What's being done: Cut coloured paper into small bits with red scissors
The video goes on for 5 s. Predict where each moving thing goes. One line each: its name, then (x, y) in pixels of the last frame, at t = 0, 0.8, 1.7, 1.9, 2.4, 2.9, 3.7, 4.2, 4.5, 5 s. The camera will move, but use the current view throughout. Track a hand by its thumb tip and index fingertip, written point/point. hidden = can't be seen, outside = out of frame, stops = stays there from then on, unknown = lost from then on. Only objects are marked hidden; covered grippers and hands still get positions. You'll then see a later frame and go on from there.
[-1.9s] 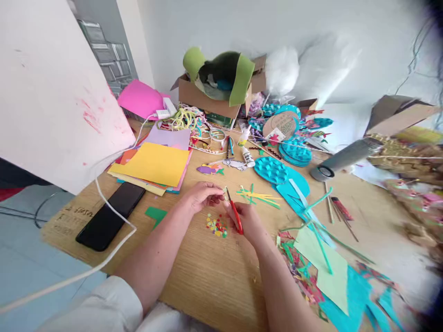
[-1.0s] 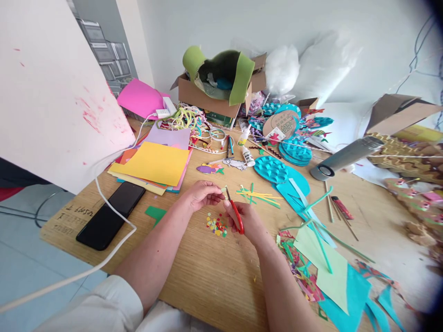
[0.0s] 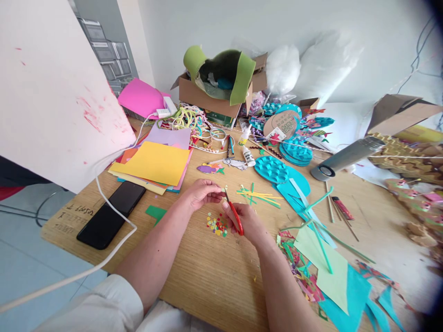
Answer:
red-handled scissors: (233, 210) (234, 210) (234, 211) (235, 212) (262, 257) (280, 277) (228, 210) stops
small pale green paper piece: (223, 190) (223, 190) (224, 190) (224, 190) (255, 224) (257, 225) (223, 187) stops
left hand: (224, 191)/(221, 190) (224, 192)/(221, 191) (223, 192)/(221, 191) (223, 192)/(223, 190) (259, 228)/(253, 224) (260, 228)/(255, 223) (223, 189)/(220, 189) (224, 191)/(221, 192) stops
right hand: (220, 205)/(227, 220) (221, 205)/(229, 220) (220, 204)/(228, 220) (220, 204)/(228, 221) (248, 244)/(251, 266) (278, 257)/(256, 270) (218, 199)/(217, 217) (217, 201)/(219, 219) stops

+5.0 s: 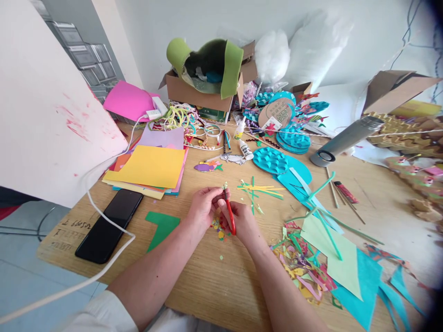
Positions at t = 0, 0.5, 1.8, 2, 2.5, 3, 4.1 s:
right hand: (217, 200)/(223, 219) (216, 201)/(223, 219) (220, 199)/(223, 218) (220, 199)/(224, 219) (220, 205)/(226, 223) (219, 209)/(232, 227) (220, 209)/(234, 225)

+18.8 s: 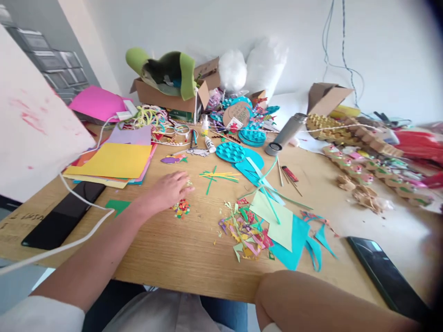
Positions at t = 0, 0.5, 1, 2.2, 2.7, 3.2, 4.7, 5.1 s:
red-handled scissors: hidden hidden hidden (169, 162) (167, 151) (165, 155) (204, 140) (194, 141)
yellow paper sheet: (115, 160) (115, 160) (115, 160) (115, 160) (114, 153) (105, 131) (148, 161) (131, 135)
left hand: (193, 188)/(191, 179) (177, 176)/(178, 164) (176, 177)/(179, 169) (105, 176)/(114, 168) (108, 170)/(118, 169) (85, 155)/(94, 141) (122, 161)/(133, 163) (117, 148)/(123, 144)

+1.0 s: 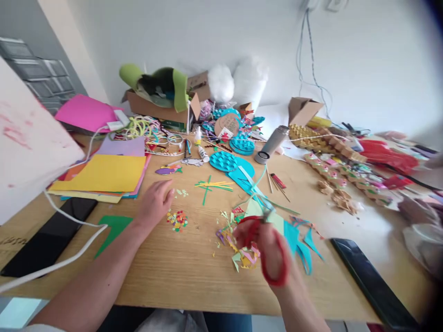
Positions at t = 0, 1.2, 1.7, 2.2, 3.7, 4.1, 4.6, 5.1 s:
red-handled scissors: hidden (168, 179) (165, 168) (163, 171) (203, 159) (191, 157) (184, 164) (193, 157)
yellow paper sheet: (109, 174) (109, 174) (104, 166) (102, 149) (150, 180) (127, 150) (132, 156) (148, 160)
left hand: (172, 190)/(175, 181) (94, 192)/(104, 181) (98, 185)/(108, 182) (76, 173)/(87, 159) (118, 179)/(129, 180) (111, 164)/(117, 159) (120, 168)/(127, 163) (129, 171)/(135, 159)

